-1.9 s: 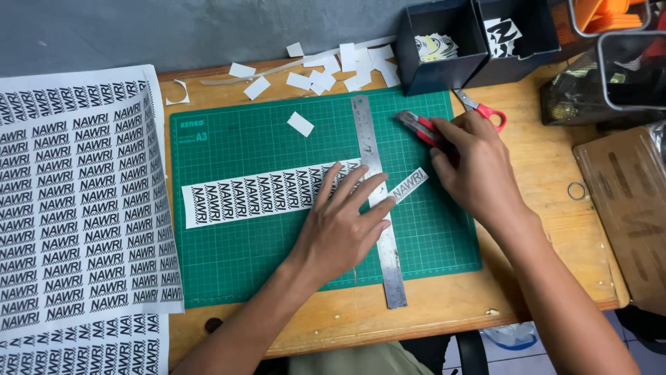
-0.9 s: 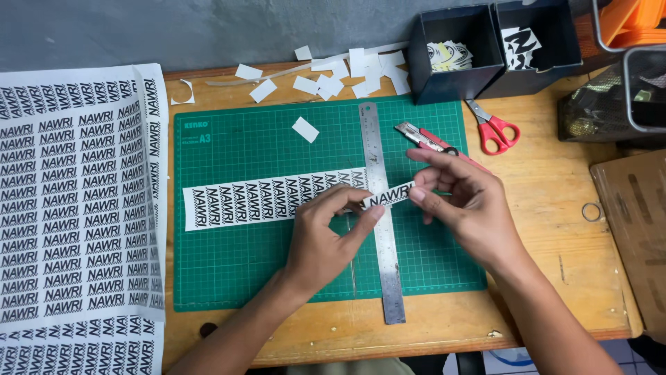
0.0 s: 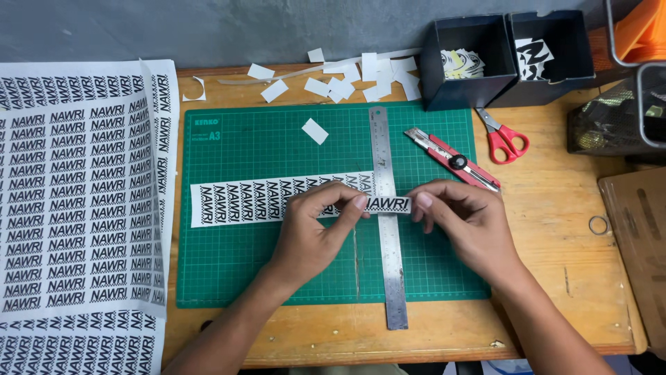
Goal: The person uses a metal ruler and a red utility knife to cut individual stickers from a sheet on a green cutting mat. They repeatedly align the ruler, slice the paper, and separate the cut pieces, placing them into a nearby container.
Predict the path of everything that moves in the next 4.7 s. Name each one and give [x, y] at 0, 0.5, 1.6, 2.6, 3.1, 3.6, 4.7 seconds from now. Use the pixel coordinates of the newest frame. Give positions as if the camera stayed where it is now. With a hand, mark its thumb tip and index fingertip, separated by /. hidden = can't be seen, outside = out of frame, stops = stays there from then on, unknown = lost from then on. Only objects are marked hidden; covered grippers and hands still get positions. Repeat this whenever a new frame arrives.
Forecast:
small NAWRI sticker: [387, 205] [384, 217] [385, 210] [387, 209] [386, 210] [386, 209] [390, 188]
left hand: [364, 197]/[371, 209] [377, 208]/[379, 215] [380, 218]/[384, 198] [382, 216]/[384, 198] [382, 218]/[384, 196] [380, 216]/[383, 195] [381, 196]/[378, 176]
right hand: [418, 194]/[408, 202] [399, 210]/[396, 213] [407, 210]/[406, 188] [406, 207]/[409, 197] [407, 207]/[408, 195] [408, 206]/[408, 194] [422, 193]/[424, 195]

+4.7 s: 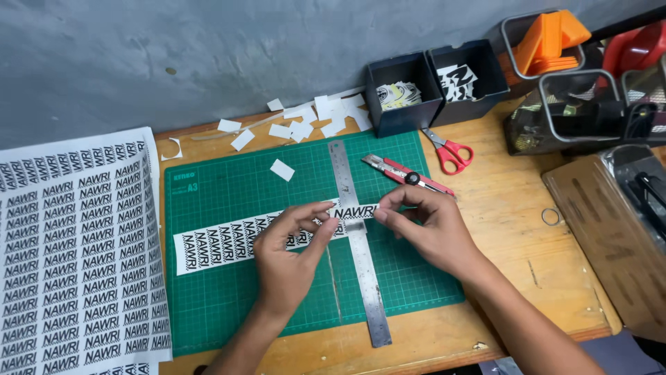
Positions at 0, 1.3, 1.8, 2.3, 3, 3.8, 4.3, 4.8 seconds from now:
small NAWRI sticker: [355, 213] [465, 95] [461, 87] stops
red utility knife: [408, 176] [408, 176] [408, 176] [408, 176] [408, 176] [398, 185] [409, 183] [415, 177]
metal ruler: [358, 242] [358, 242] [358, 242] [358, 242] [357, 245] [335, 253] [329, 252] [329, 251]
left hand: [336, 221]/[330, 204] [455, 110]/[462, 80] [464, 115]/[472, 83] [387, 164]/[400, 150] [328, 238]/[325, 206] [342, 266]/[323, 209] [335, 266]/[318, 210] [335, 265]/[317, 209]
right hand: [377, 212]/[380, 214] [492, 107]/[496, 95] [484, 114]/[490, 91] [403, 175]/[401, 169] [350, 228]/[351, 209] [398, 208]/[396, 180] [417, 204]/[407, 177] [418, 197]/[412, 173]

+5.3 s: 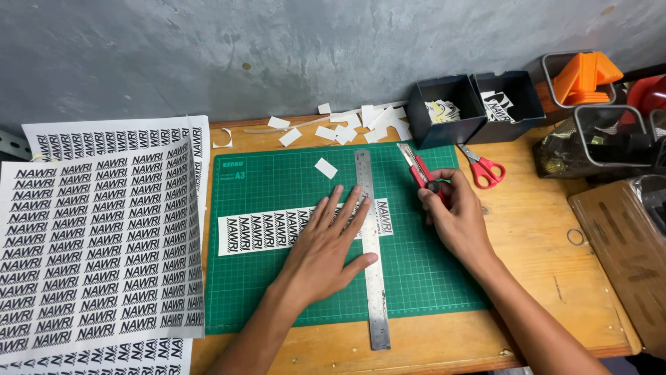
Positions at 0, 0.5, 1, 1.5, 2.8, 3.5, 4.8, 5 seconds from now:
red utility knife: [423, 175] [425, 171] [417, 187] [412, 193] stops
metal ruler: [370, 246] [376, 244] [380, 241] [382, 237] [381, 232] stops
strip of NAWRI stickers: [304, 228] [309, 223] [313, 230] [313, 233] [313, 238] stops
right hand: [422, 193]/[428, 180] [422, 188]/[432, 173] [404, 206]/[428, 185] [397, 215]/[421, 186] [403, 217]/[420, 187] [406, 215]/[421, 186] [402, 224]/[419, 190] [401, 224]/[420, 189]

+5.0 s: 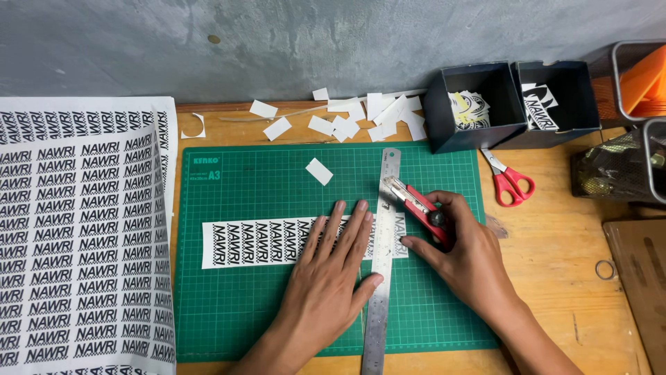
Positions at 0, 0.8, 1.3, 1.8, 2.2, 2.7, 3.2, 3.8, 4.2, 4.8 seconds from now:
red utility knife: [420, 208] [436, 201] [425, 209] [424, 212] [424, 211] [421, 209] [426, 220] [429, 213] stops
left hand: [385, 275]/[373, 215] [384, 275]/[373, 213] [385, 275]/[372, 214] [384, 276]/[373, 214] [384, 276]/[372, 214] [377, 272]/[378, 218] [382, 280]/[376, 218] [387, 281]/[398, 230] stops
right hand: [405, 243]/[431, 202] [422, 222]/[440, 199] [410, 251]/[433, 199] [409, 254]/[431, 202] [408, 254]/[432, 201] [403, 245]/[431, 202] [411, 237]/[432, 216] [413, 228]/[425, 211] [410, 233]/[425, 212] [418, 226]/[428, 214]

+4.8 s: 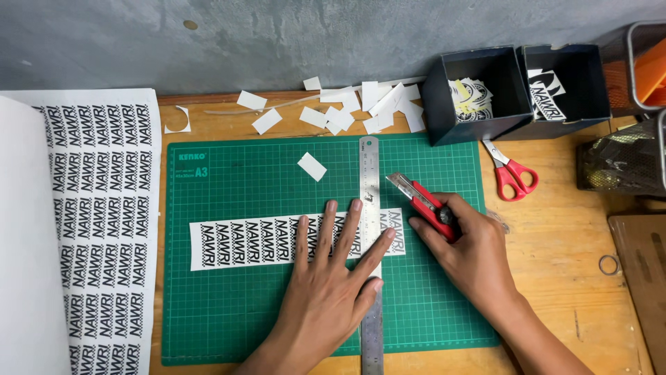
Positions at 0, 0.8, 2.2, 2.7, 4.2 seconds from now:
red utility knife: [427, 205] [425, 206] [416, 194] stops
right hand: [414, 222]/[426, 209] [414, 222]/[427, 212] [406, 204]/[429, 205] [400, 211]/[426, 201] [406, 208]/[428, 202]

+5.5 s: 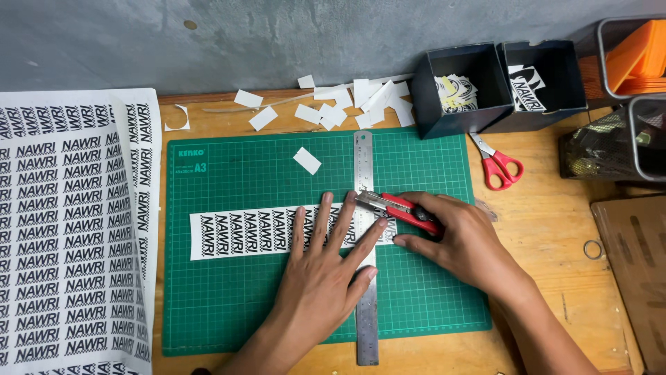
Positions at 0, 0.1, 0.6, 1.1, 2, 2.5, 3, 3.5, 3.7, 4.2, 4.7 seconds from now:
red utility knife: [402, 210] [402, 211] [401, 211] [400, 211] [441, 179] stops
metal ruler: [365, 243] [365, 243] [365, 243] [372, 236] [374, 233] stops
left hand: [376, 269]/[386, 219] [375, 268]/[386, 218] [373, 266]/[367, 210] [380, 258]/[372, 210] [387, 268]/[374, 202] [382, 266]/[373, 205] [386, 266]/[376, 202] [386, 266]/[374, 201] [386, 266]/[375, 200] [387, 278]/[378, 204] [386, 277]/[378, 203]
right hand: [393, 243]/[398, 198] [394, 242]/[397, 199] [394, 241]/[397, 201] [393, 243]/[398, 200] [420, 192]/[423, 183] stops

